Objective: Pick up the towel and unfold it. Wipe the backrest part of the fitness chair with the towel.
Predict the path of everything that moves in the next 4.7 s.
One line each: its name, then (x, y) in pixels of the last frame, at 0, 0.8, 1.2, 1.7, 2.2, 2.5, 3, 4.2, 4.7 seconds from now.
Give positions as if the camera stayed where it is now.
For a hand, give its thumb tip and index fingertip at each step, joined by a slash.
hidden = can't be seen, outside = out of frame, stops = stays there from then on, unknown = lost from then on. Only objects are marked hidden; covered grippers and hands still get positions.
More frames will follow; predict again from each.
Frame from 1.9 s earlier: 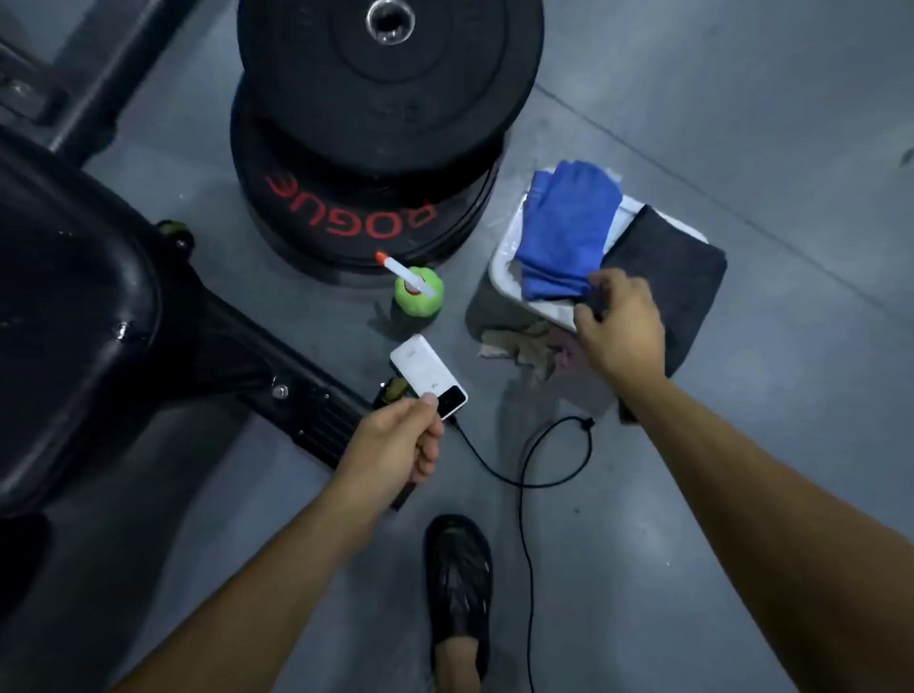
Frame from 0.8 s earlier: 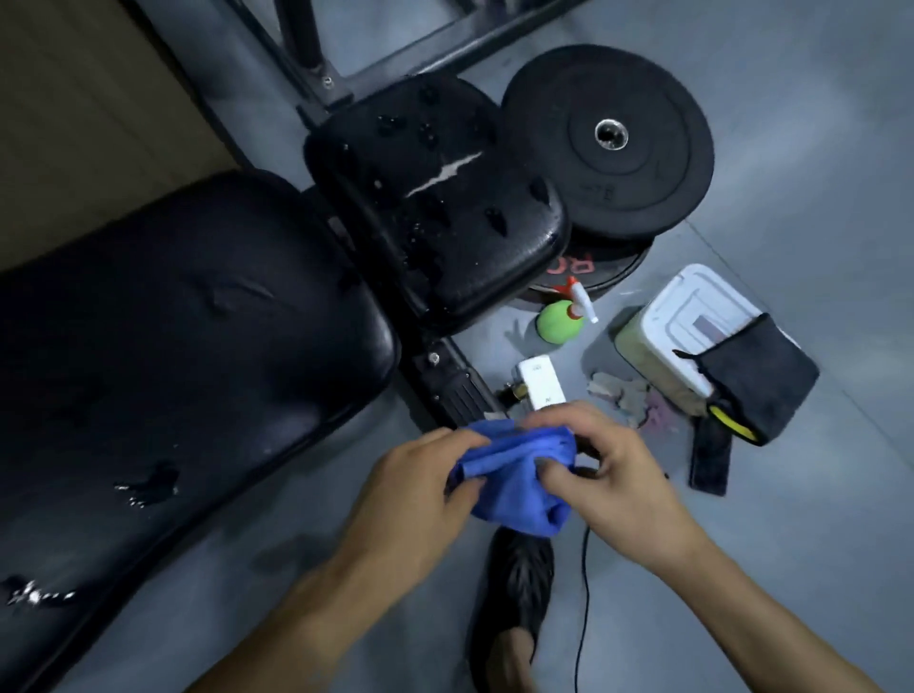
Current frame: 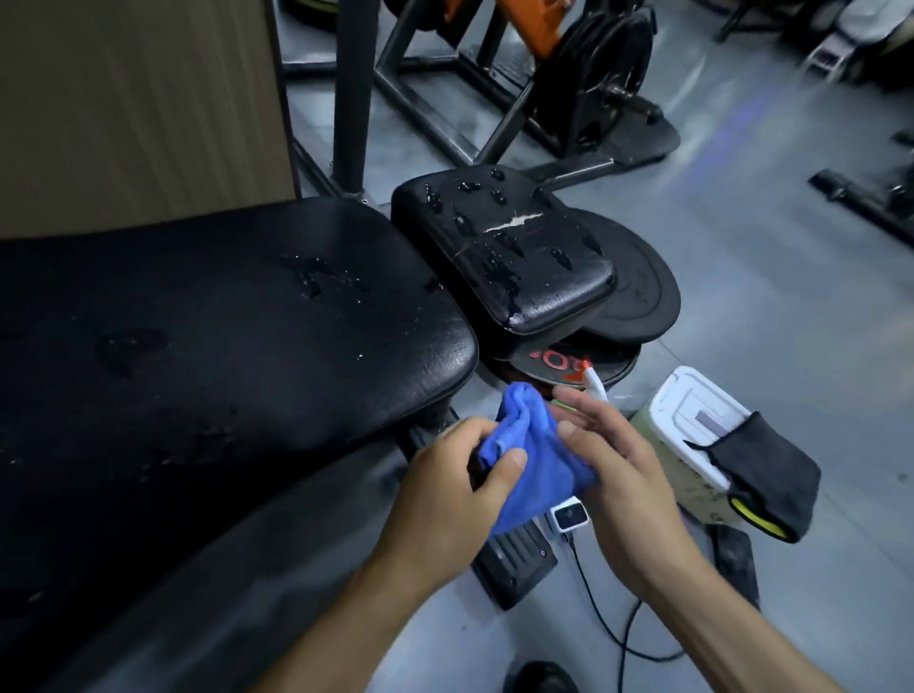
blue towel: (531, 457) (719, 568) (832, 608) (709, 344) (583, 203) (578, 201) (555, 269) (492, 314) (535, 270)
left hand: (521, 455)/(506, 465) (791, 514)/(757, 471) (743, 495)/(757, 463) (518, 352)/(527, 379) (457, 276)/(462, 299) (443, 263)/(447, 290) (431, 256)/(450, 276) (380, 243)/(393, 259) (384, 241)/(397, 240)
right hand: (557, 426)/(551, 395) (847, 548)/(756, 424) outside/(826, 507) (736, 302)/(719, 316) (574, 216)/(605, 219) (584, 205)/(566, 195) (509, 300)/(497, 246) (456, 371)/(436, 287) (522, 305)/(502, 240)

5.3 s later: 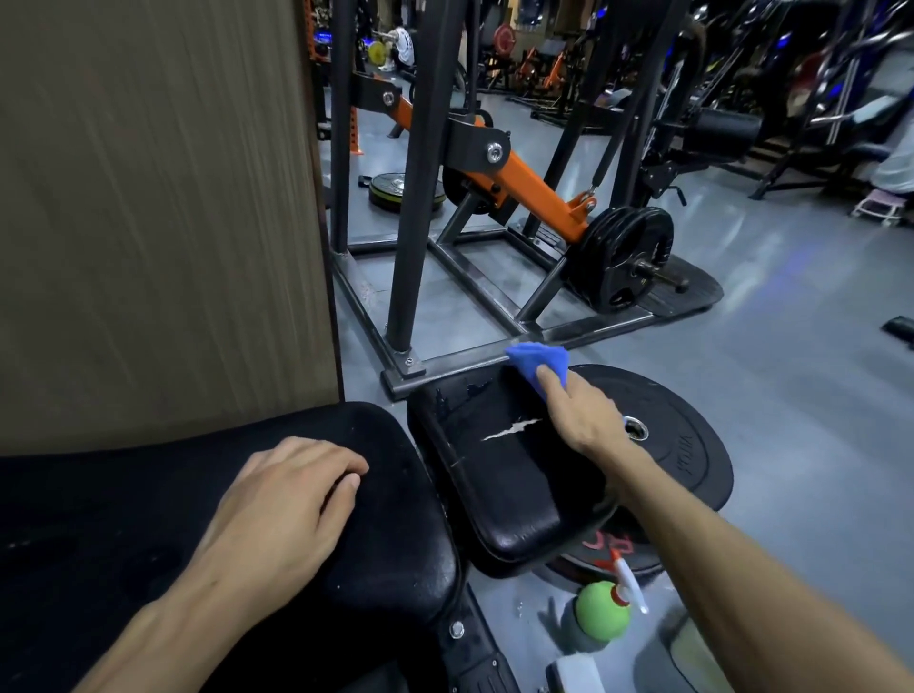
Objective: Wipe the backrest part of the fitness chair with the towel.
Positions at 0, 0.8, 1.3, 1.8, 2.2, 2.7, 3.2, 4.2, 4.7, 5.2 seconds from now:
blue towel: (541, 366) (436, 413) (463, 463) (486, 345) (514, 410) (523, 513) (491, 543) (498, 373) (462, 433) (511, 603)
left hand: (352, 478)/(366, 478) (325, 465)/(338, 472) (312, 470)/(326, 479) (304, 473)/(323, 481) (286, 501)/(307, 508) (279, 547)/(306, 543) (310, 508)/(331, 517) (296, 487)/(309, 499) (232, 530)/(259, 534) (166, 678)/(233, 648)
right hand: (543, 368)/(546, 377) (413, 436)/(407, 408) (431, 510)/(408, 452) (499, 343)/(510, 375) (475, 423)/(484, 402) (482, 562)/(482, 489) (464, 608)/(461, 519) (447, 362)/(462, 365) (423, 455)/(421, 418) (549, 581)/(576, 646)

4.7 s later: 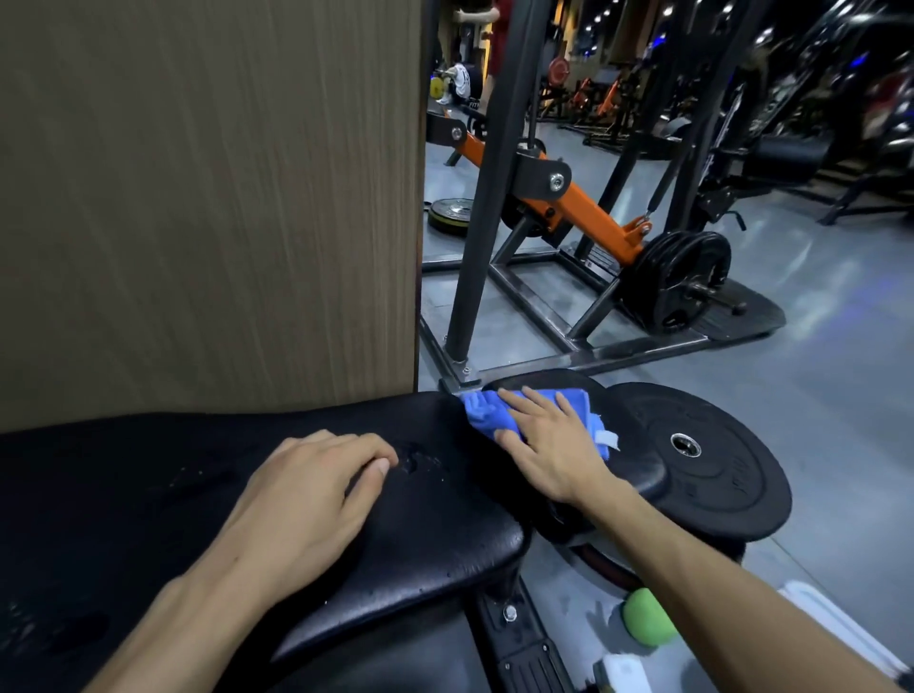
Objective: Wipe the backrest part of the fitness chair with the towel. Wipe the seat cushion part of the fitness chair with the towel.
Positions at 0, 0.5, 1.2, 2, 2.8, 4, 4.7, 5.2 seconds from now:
blue towel: (533, 419) (582, 539) (607, 586) (507, 505) (452, 499) (481, 452) (434, 418) (453, 413)
left hand: (382, 456)/(396, 464) (394, 503)/(418, 503) outside/(150, 679) (233, 534)/(252, 533) (163, 567)/(189, 562) (201, 534)/(218, 534) (208, 498)/(227, 490) (166, 499)/(186, 487)
right hand: (500, 433)/(495, 406) (614, 523)/(636, 576) (643, 511)/(600, 534) (483, 542)/(477, 491) (428, 547)/(421, 488) (427, 436)/(448, 399) (398, 403)/(406, 373) (422, 386)/(429, 367)

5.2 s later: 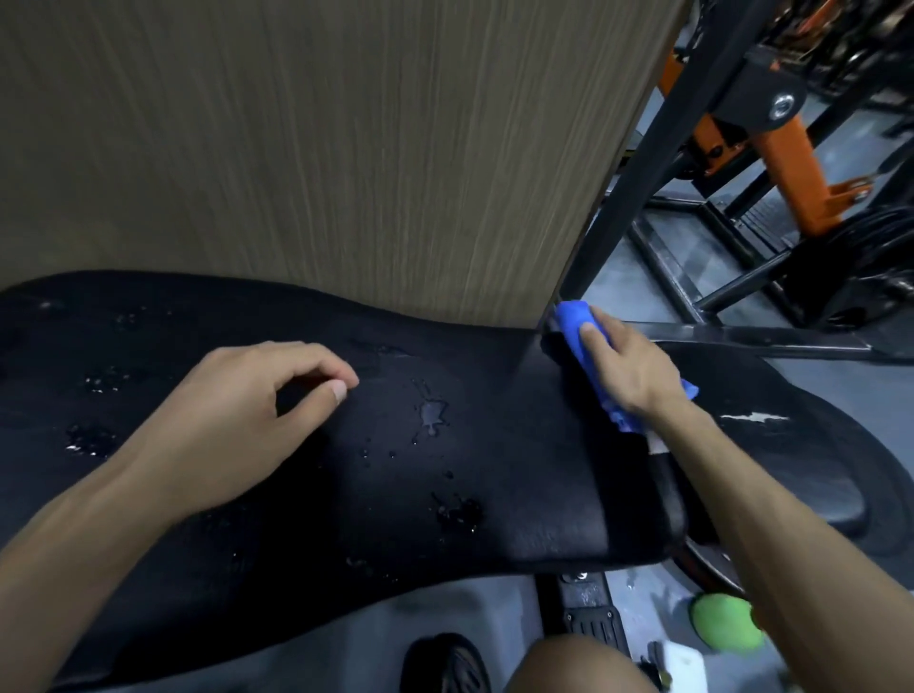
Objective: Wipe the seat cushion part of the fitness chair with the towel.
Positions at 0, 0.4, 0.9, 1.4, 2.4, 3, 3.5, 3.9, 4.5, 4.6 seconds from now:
blue towel: (607, 369) (424, 364) (489, 502) (384, 568) (183, 613) (469, 411) (409, 400) (412, 355) (329, 335) (231, 386)
left hand: (342, 390)/(363, 384) (239, 418)/(258, 420) (180, 489)/(205, 488) (80, 687)/(137, 618) (16, 690)/(47, 628) (78, 641)/(69, 550) (88, 639)/(60, 511) (84, 640)/(45, 501) (90, 639)/(54, 489) (97, 637)/(57, 489)
right hand: (583, 331)/(587, 310) (384, 358)/(382, 314) (459, 525)/(453, 448) (336, 609)/(355, 507) (113, 670)/(165, 543) (452, 394)/(484, 352) (368, 386)/(413, 343) (388, 339)/(421, 303) (284, 323)/(327, 279) (176, 396)/(207, 326)

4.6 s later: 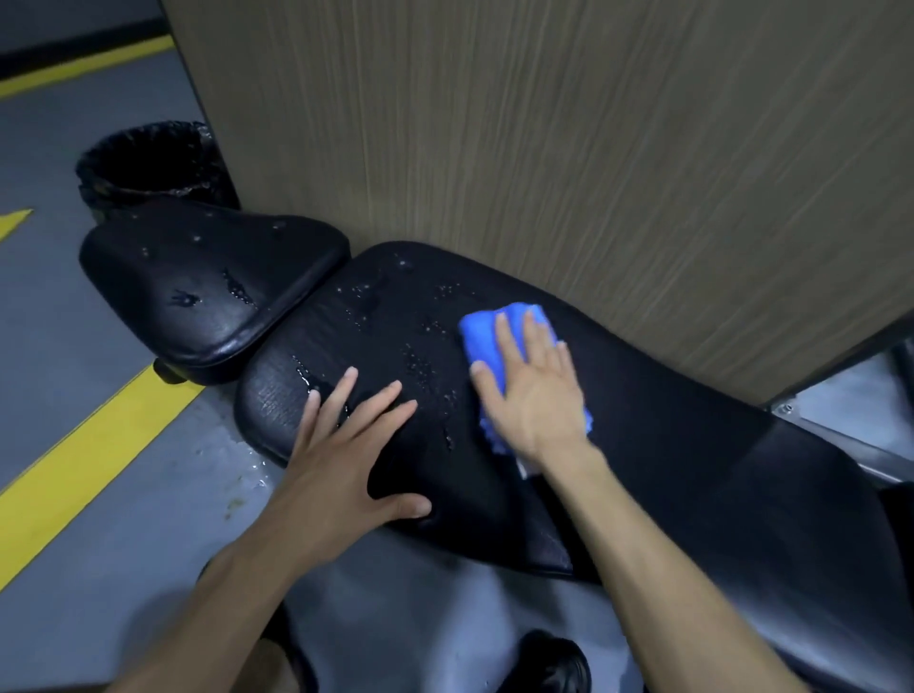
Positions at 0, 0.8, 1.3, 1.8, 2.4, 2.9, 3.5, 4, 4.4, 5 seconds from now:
blue towel: (517, 369) (559, 314) (560, 345) (494, 457) (422, 504) (390, 478) (265, 421) (278, 341) (295, 377) (445, 386)
left hand: (434, 504)/(417, 398) (432, 507)/(423, 387) (422, 503)/(436, 384) (300, 474)/(341, 394) (238, 492)/(273, 431) (205, 442)/(241, 402) (165, 409)/(212, 379) (130, 378)/(161, 350) (151, 387)/(187, 365) (203, 388)/(243, 365)
right hand: (486, 363)/(513, 318) (546, 289)/(570, 270) (544, 338)/(572, 306) (465, 454)/(524, 420) (406, 521)/(455, 461) (346, 471)/(414, 438) (251, 436)/(297, 384) (258, 334)/(297, 295) (284, 379)/(319, 336) (408, 369)/(483, 356)

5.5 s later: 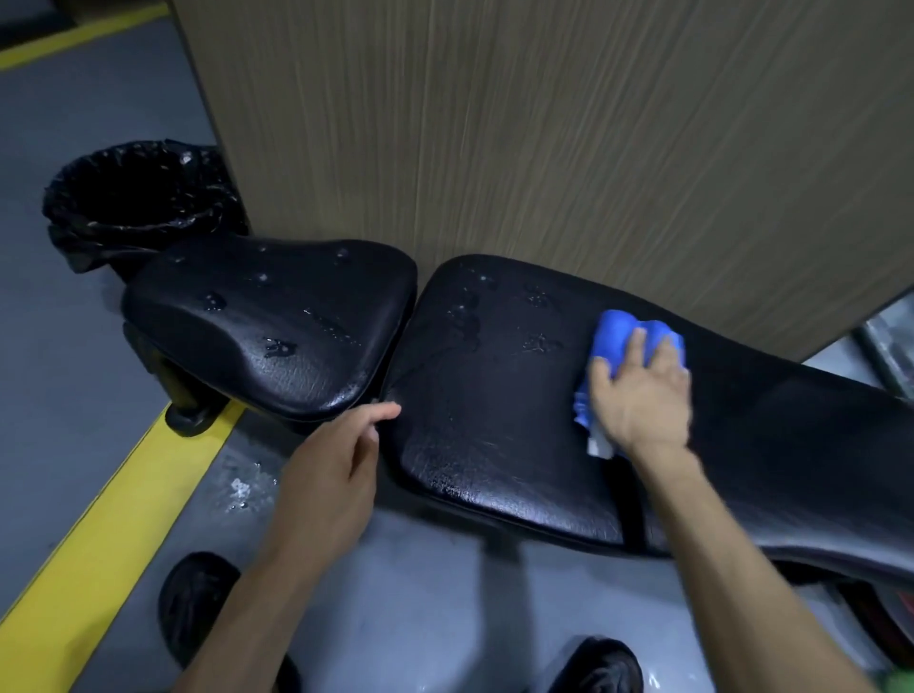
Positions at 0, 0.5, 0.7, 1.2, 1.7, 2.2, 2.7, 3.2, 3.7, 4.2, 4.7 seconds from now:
blue towel: (628, 366) (575, 335) (489, 345) (499, 314) (424, 338) (417, 382) (424, 435) (465, 486) (654, 483) (406, 455) (251, 360)
left hand: (370, 430)/(399, 406) (374, 412)/(403, 395) (375, 403)/(402, 394) (372, 395)/(400, 390) (368, 394)/(396, 384) (306, 369)/(343, 364) (285, 413)/(326, 415) (339, 507)/(383, 523) (357, 559)/(403, 582) (177, 440)/(230, 460) (113, 371)/(157, 388)
right hand: (607, 357)/(647, 338) (542, 328)/(584, 301) (483, 351)/(490, 306) (495, 314)/(498, 278) (419, 342)/(410, 303) (419, 388)/(399, 346) (426, 443)/(412, 389) (453, 514)/(466, 443) (627, 493)/(650, 456) (385, 503)/(400, 428) (239, 365)/(226, 310)

